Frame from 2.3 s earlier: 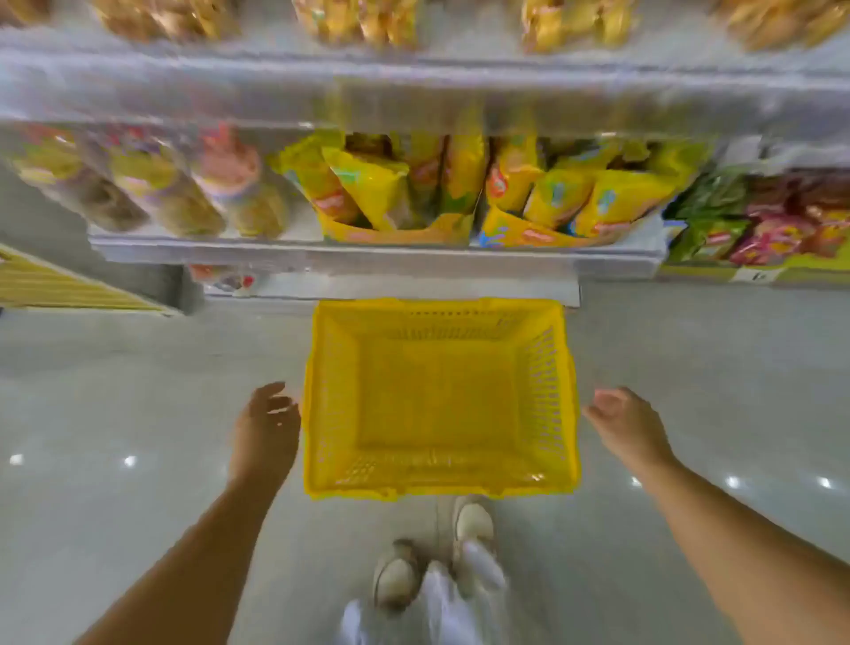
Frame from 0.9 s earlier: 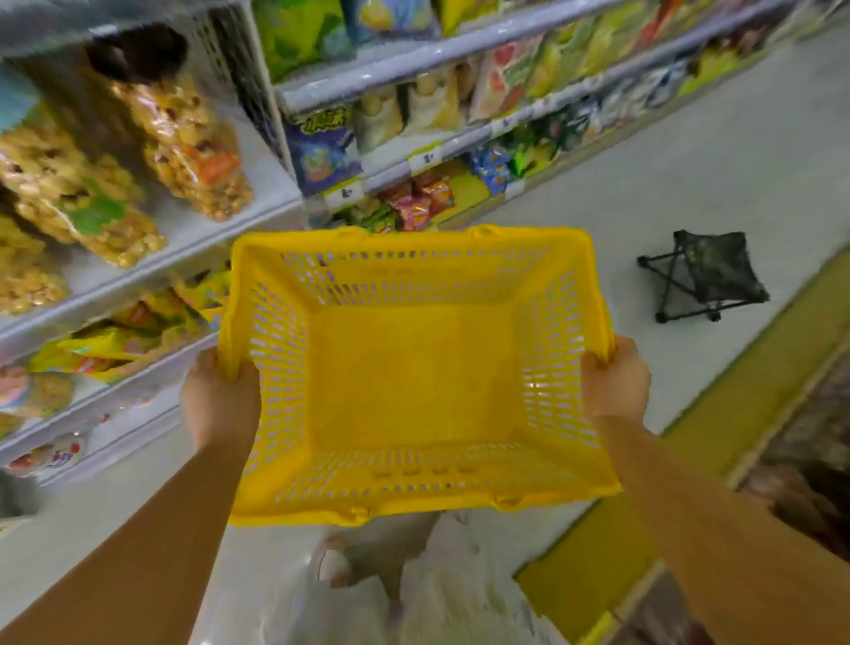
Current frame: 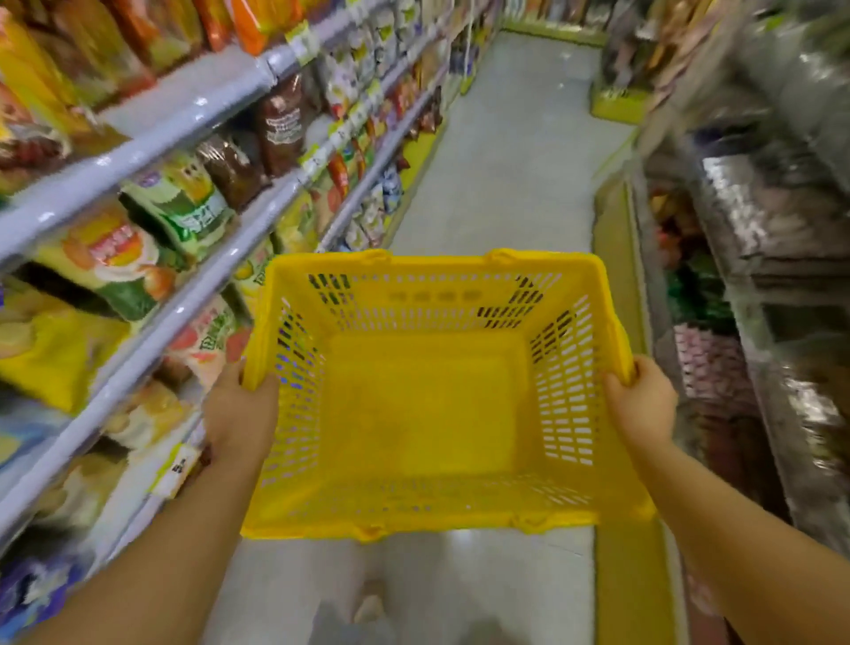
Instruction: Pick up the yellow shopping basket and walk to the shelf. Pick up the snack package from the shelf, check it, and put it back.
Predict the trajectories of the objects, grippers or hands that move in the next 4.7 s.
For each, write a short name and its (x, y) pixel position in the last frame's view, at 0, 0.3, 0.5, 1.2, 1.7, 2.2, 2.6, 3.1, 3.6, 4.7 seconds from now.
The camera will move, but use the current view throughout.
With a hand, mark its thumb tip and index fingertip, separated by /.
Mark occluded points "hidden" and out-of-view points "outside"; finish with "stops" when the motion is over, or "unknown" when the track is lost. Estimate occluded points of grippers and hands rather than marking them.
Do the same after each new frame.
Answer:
yellow plastic shopping basket: (436, 396) (465, 292) (493, 242) (552, 135) (600, 119) (614, 111) (572, 154) (556, 224) (560, 236) (576, 229)
left hand: (269, 372)/(254, 368) (328, 252)/(328, 252) (374, 203)/(370, 208) (467, 107)/(467, 110) (526, 95)/(519, 101) (542, 94)/(532, 100) (517, 137)/(510, 137) (513, 209)/(509, 209) (520, 218)/(516, 217) (653, 173)/(658, 173)
right hand: (609, 372)/(616, 376) (615, 299)/(625, 302) (630, 251)/(637, 253) (652, 149)/(659, 149) (684, 134)/(691, 136) (685, 120)/(690, 121) (630, 172)/(637, 174) (605, 241)/(615, 238) (610, 253)/(619, 245) (675, 177)/(678, 174)

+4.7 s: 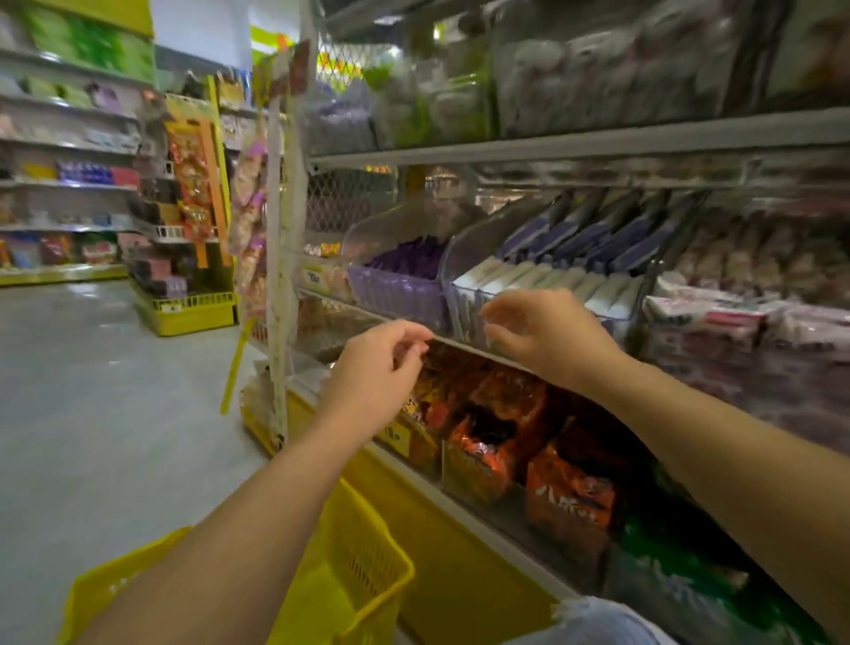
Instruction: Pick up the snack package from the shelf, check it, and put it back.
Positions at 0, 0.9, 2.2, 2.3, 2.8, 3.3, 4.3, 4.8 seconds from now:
white and purple seaweed roll snack packet: (478, 290) (453, 281) (350, 361) (348, 395) (351, 462) (347, 475) (342, 431) (350, 418)
left hand: (415, 346)/(435, 338) (441, 295)/(454, 277) (343, 377)/(312, 321) (338, 413)/(330, 360) (336, 425)/(345, 422) (336, 425)/(349, 422) (324, 431)/(340, 433) (329, 440)/(330, 407)
right hand: (486, 327)/(479, 318) (451, 282)/(446, 281) (381, 344)/(377, 339) (365, 364)/(359, 363) (361, 418)/(349, 419) (369, 432)/(352, 436) (361, 424)/(340, 439) (364, 421)/(349, 432)

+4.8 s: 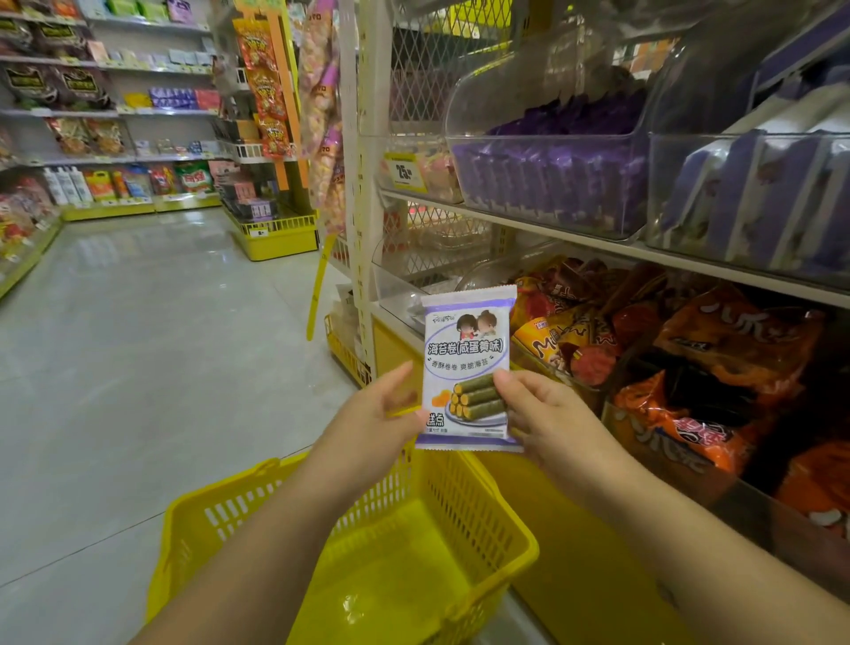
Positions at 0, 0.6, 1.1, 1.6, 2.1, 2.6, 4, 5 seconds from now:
white and purple seaweed roll snack packet: (469, 370) (443, 382) (445, 385) (434, 370) (456, 358) (447, 387) (468, 380) (834, 25)
left hand: (438, 400)/(438, 350) (440, 380)/(451, 347) (438, 381)/(430, 330) (423, 377)/(414, 330) (461, 439)/(421, 314) (442, 390)/(426, 350) (492, 397)/(476, 354) (595, 135)/(665, 135)
right hand: (490, 375)/(465, 389) (467, 390)/(473, 333) (448, 411)/(460, 321) (476, 391)/(472, 348) (505, 372)/(488, 337) (448, 422)/(448, 361) (490, 376)/(463, 363) (803, 77)/(829, 24)

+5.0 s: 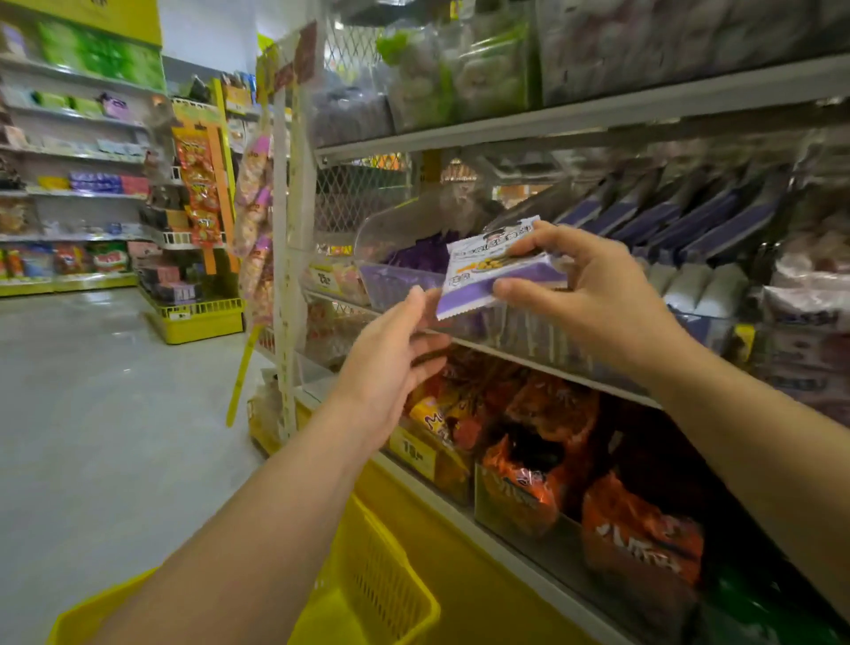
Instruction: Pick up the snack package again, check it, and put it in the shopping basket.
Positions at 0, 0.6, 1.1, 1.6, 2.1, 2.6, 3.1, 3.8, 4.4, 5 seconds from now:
white and purple seaweed roll snack packet: (498, 266) (502, 242) (498, 261) (519, 257) (514, 253) (530, 221) (439, 224) (343, 441) (375, 445) (351, 466)
left hand: (420, 293)/(457, 295) (488, 284)/(504, 270) (477, 280)/(492, 254) (502, 256)/(519, 246) (495, 262)/(516, 246) (523, 236)/(516, 231) (397, 230)/(405, 217) (274, 440)/(295, 446) (310, 432)/(330, 441) (282, 431)/(297, 454)
right hand: (487, 287)/(501, 262) (496, 234)/(512, 225) (491, 272)/(499, 245) (566, 254)/(548, 247) (561, 229)/(551, 226) (567, 176)/(550, 177) (488, 193)/(477, 193) (393, 412)/(390, 435) (433, 422)/(424, 437) (397, 420)/(396, 449)

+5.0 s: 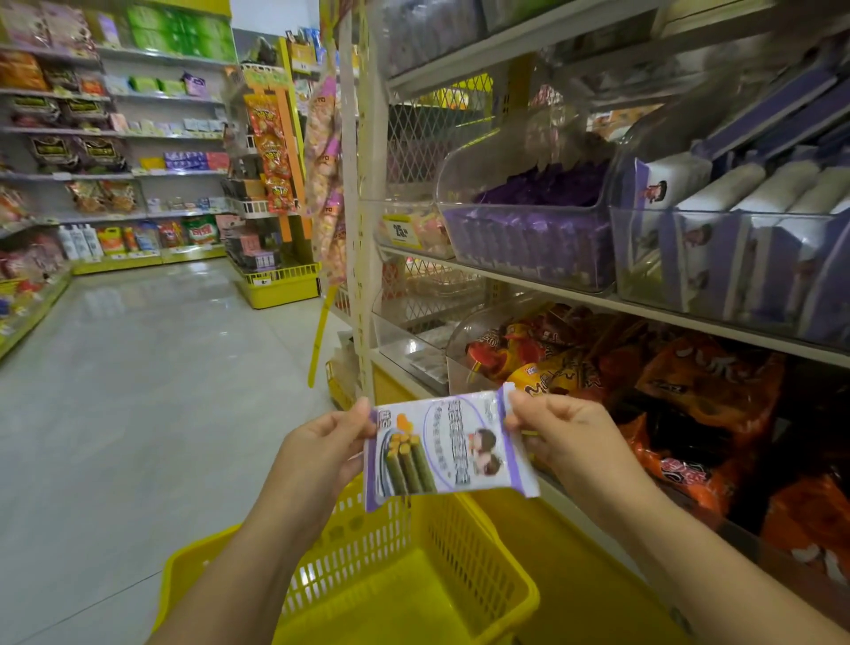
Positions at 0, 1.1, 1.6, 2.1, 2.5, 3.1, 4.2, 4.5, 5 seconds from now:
white and purple seaweed roll snack packet: (446, 447) (446, 438) (419, 445) (430, 459) (390, 451) (382, 467) (386, 555) (401, 606) (397, 621)
left hand: (365, 401)/(382, 428) (377, 398)/(384, 374) (428, 430)/(449, 443) (409, 428)/(468, 449) (368, 400)/(434, 440) (377, 407)/(434, 447) (401, 538)/(389, 561) (413, 633)/(381, 587) (426, 546)/(418, 527)
right hand: (503, 395)/(503, 431) (469, 428)/(464, 426) (453, 426)/(444, 407) (450, 436)/(448, 422) (439, 467)/(430, 450) (442, 482)/(423, 470) (465, 549)/(446, 514) (480, 562)/(465, 541) (467, 552)/(460, 531)

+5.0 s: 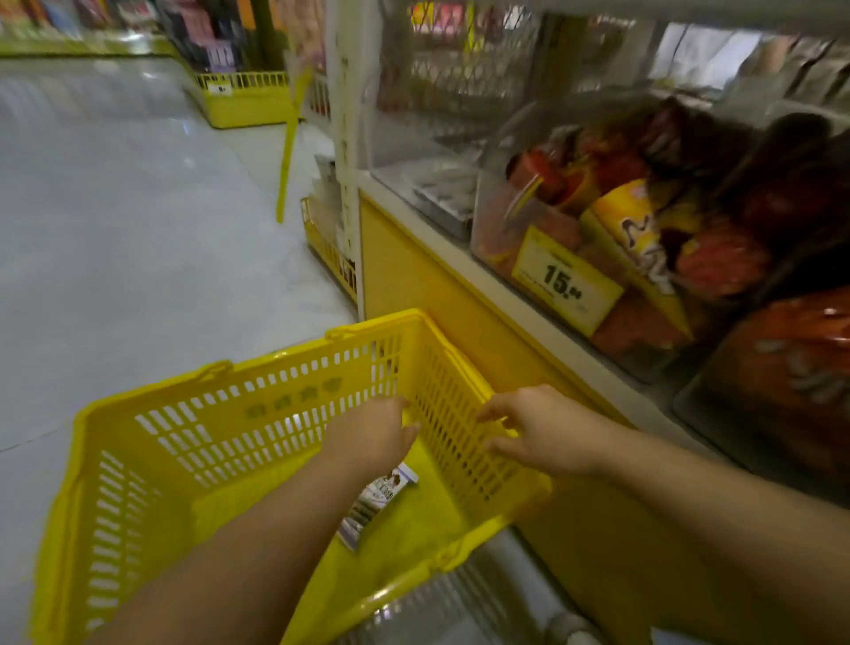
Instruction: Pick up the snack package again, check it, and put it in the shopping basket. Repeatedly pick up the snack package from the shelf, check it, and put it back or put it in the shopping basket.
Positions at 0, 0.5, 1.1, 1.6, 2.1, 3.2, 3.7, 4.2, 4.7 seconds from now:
white and purple seaweed roll snack packet: outside outside outside outside outside hidden outside (509, 323) (534, 337)

